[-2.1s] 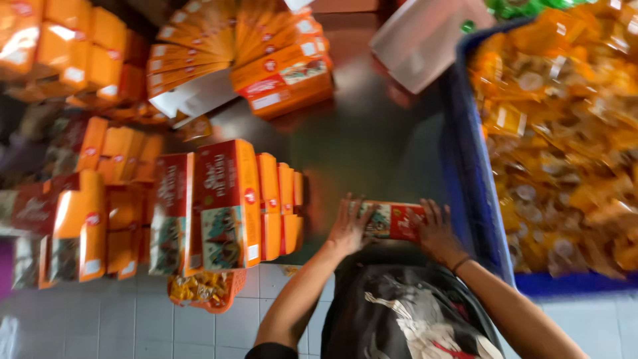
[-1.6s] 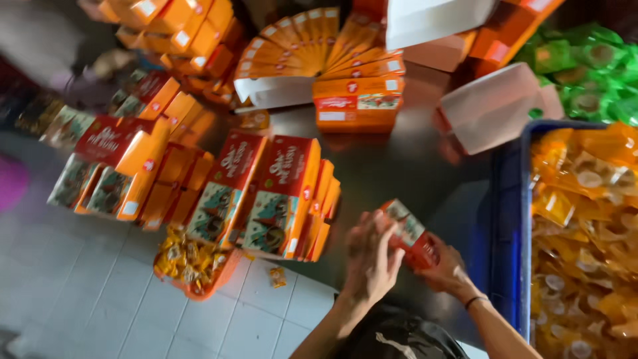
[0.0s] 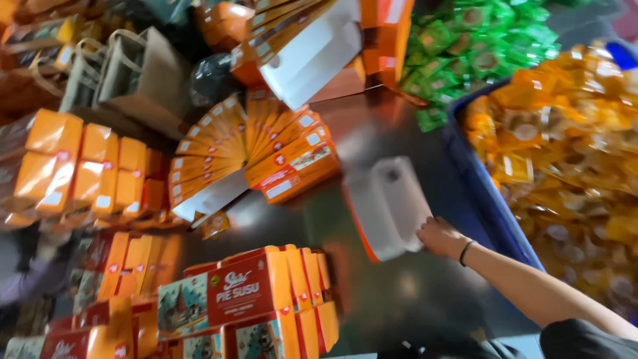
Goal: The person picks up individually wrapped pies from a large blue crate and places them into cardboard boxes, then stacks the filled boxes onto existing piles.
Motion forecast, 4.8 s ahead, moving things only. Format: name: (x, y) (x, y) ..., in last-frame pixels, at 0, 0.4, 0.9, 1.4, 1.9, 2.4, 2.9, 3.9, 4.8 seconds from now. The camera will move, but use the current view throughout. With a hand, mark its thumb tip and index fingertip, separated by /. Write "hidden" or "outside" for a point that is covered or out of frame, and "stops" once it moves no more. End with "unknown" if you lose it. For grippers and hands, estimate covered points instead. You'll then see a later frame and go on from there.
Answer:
orange Pie Susu box with white interior: (387, 207) (417, 280) (418, 277) (418, 277) (418, 277) (418, 277) (418, 277) (418, 277) (431, 284)
bunch of orange wrapped pies: hidden hidden hidden outside outside (591, 263) (505, 285) (425, 342) (427, 325)
left hand: (376, 343)/(372, 322) (430, 311)/(425, 289) (512, 259)/(521, 251) (554, 272)/(526, 243) (564, 247)/(550, 234) (506, 248)/(509, 244) (459, 266)/(456, 259) (374, 337)/(369, 306) (400, 320)/(399, 321)
right hand: (421, 241)/(418, 238) (489, 265)/(471, 249) (540, 258)/(561, 247) (608, 277)/(623, 272) (607, 280)/(626, 278) (581, 275)/(584, 266) (555, 286)/(558, 288) (503, 295)/(496, 283) (414, 326)/(422, 314)

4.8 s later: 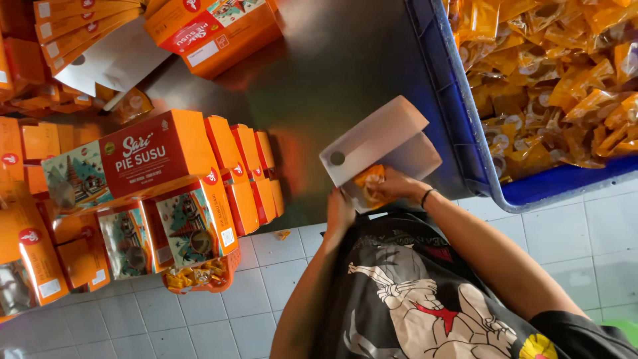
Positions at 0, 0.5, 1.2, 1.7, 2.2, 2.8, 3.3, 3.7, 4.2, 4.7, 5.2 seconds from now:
orange Pie Susu box with white interior: (381, 155) (399, 138) (388, 137) (388, 137) (388, 137) (388, 137) (388, 137) (388, 137) (383, 145) (388, 147) (380, 144)
bunch of orange wrapped pies: (370, 186) hidden hidden hidden (349, 174) stops
bunch of orange wrapped pies: hidden hidden hidden (506, 132) (456, 140) (393, 150) (393, 160) (385, 170) (378, 174) (386, 168) (374, 168)
left hand: (347, 189)/(346, 192) (379, 183)/(376, 167) (488, 125)/(485, 120) (537, 127)/(531, 120) (501, 120)/(490, 120) (384, 147)/(396, 131) (389, 159)/(376, 146) (370, 160)/(363, 158) (377, 187)/(362, 159) (410, 178)/(405, 152) (532, 152)/(534, 131)
right hand: (360, 194)/(370, 185) (384, 166)/(393, 166) (490, 158)/(496, 155) (557, 137)/(563, 132) (516, 125)/(511, 109) (513, 133)/(523, 99) (402, 154)/(411, 147) (405, 179)/(402, 164) (382, 171)/(401, 169) (497, 156)/(502, 136) (538, 142)/(537, 133)

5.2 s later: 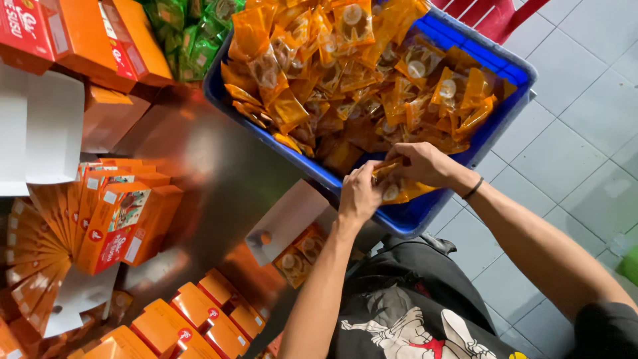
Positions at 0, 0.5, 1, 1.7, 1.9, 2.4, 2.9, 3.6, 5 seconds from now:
orange Pie Susu box with white interior: (292, 231) (292, 231) (292, 231) (292, 231) (292, 231) (292, 231) (297, 233) (290, 231) (314, 248)
bunch of orange wrapped pies: (397, 182) (354, 162) (341, 197) (288, 253) (287, 250) (299, 233) (325, 240) (306, 245) hidden
left hand: (391, 185)/(383, 166) (354, 162)/(349, 169) (336, 190)/(334, 191) (270, 256)/(286, 243) (268, 260)/(281, 249) (295, 252)/(293, 245) (312, 271)/(286, 256) (296, 274)/(278, 259) (312, 286)/(287, 263)
right hand: (391, 174)/(389, 165) (413, 127)/(415, 120) (365, 158)/(370, 156) (345, 180)/(352, 168) (303, 246)/(301, 239) (296, 246)/(296, 227) (323, 240)/(315, 230) (324, 261)/(297, 251) (322, 255)/(293, 255)

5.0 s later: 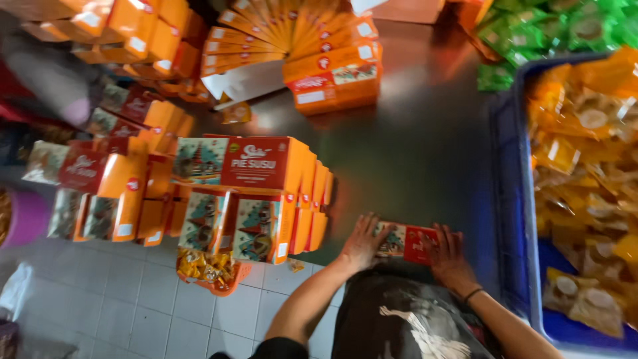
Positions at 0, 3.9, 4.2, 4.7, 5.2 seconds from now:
orange Pie Susu box with white interior: (407, 242) (241, 228) stops
orange Pie Susu box with white interior: hidden (478, 109) (499, 108) (449, 240) (470, 221)
left hand: (391, 267)/(394, 231) (341, 267)/(343, 262) (379, 231)/(378, 222) (421, 219)/(419, 198) (383, 239)/(373, 220)
right hand: (431, 259)/(418, 234) (455, 157)/(475, 146) (499, 165)/(502, 141) (501, 259)/(488, 236) (624, 219)/(610, 246)

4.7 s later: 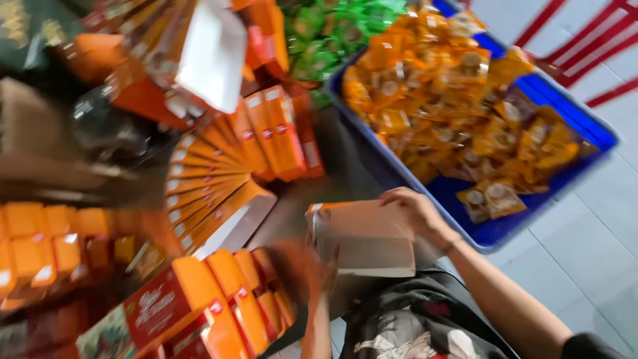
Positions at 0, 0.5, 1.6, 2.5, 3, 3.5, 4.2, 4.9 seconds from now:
orange Pie Susu box with white interior: (361, 237) (365, 211) (365, 211) (365, 211) (365, 211) (369, 220) (380, 226) (374, 231)
bunch of orange wrapped pies: hidden hidden (442, 190) (375, 230) (351, 256) (370, 246) (345, 255) (343, 262)
left hand: (326, 239)/(316, 224) (328, 272)/(308, 264) (418, 173)/(419, 180) (361, 247)/(342, 236) (340, 264)/(328, 254) (350, 270)/(343, 261) (380, 253)/(366, 233) (384, 125)/(377, 120)
right hand: (405, 221)/(382, 212) (454, 131)/(468, 153) (487, 178)/(487, 174) (399, 230)/(405, 200) (363, 239)/(355, 231) (369, 242)/(386, 239) (453, 171)/(452, 167) (441, 171)/(446, 165)

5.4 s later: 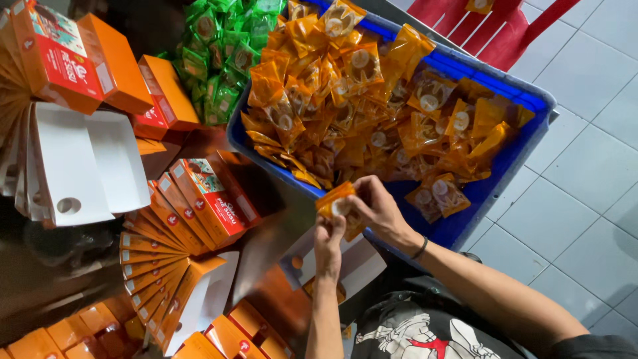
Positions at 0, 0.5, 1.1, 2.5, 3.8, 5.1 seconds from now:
bunch of orange wrapped pies: (339, 206) (303, 291) (288, 317) (326, 291) hidden hidden
bunch of orange wrapped pies: hidden hidden hidden hidden (345, 219) (270, 324)
left hand: (344, 225)/(338, 214) (293, 296)/(303, 287) (277, 309)/(300, 310) (363, 232)/(349, 218) (328, 216)/(347, 200) (254, 332)/(256, 296)
right hand: (350, 201)/(353, 195) (353, 209)/(338, 187) (347, 265)/(341, 276) (432, 143)/(428, 154) (402, 230)/(406, 215) (348, 271)/(326, 267)

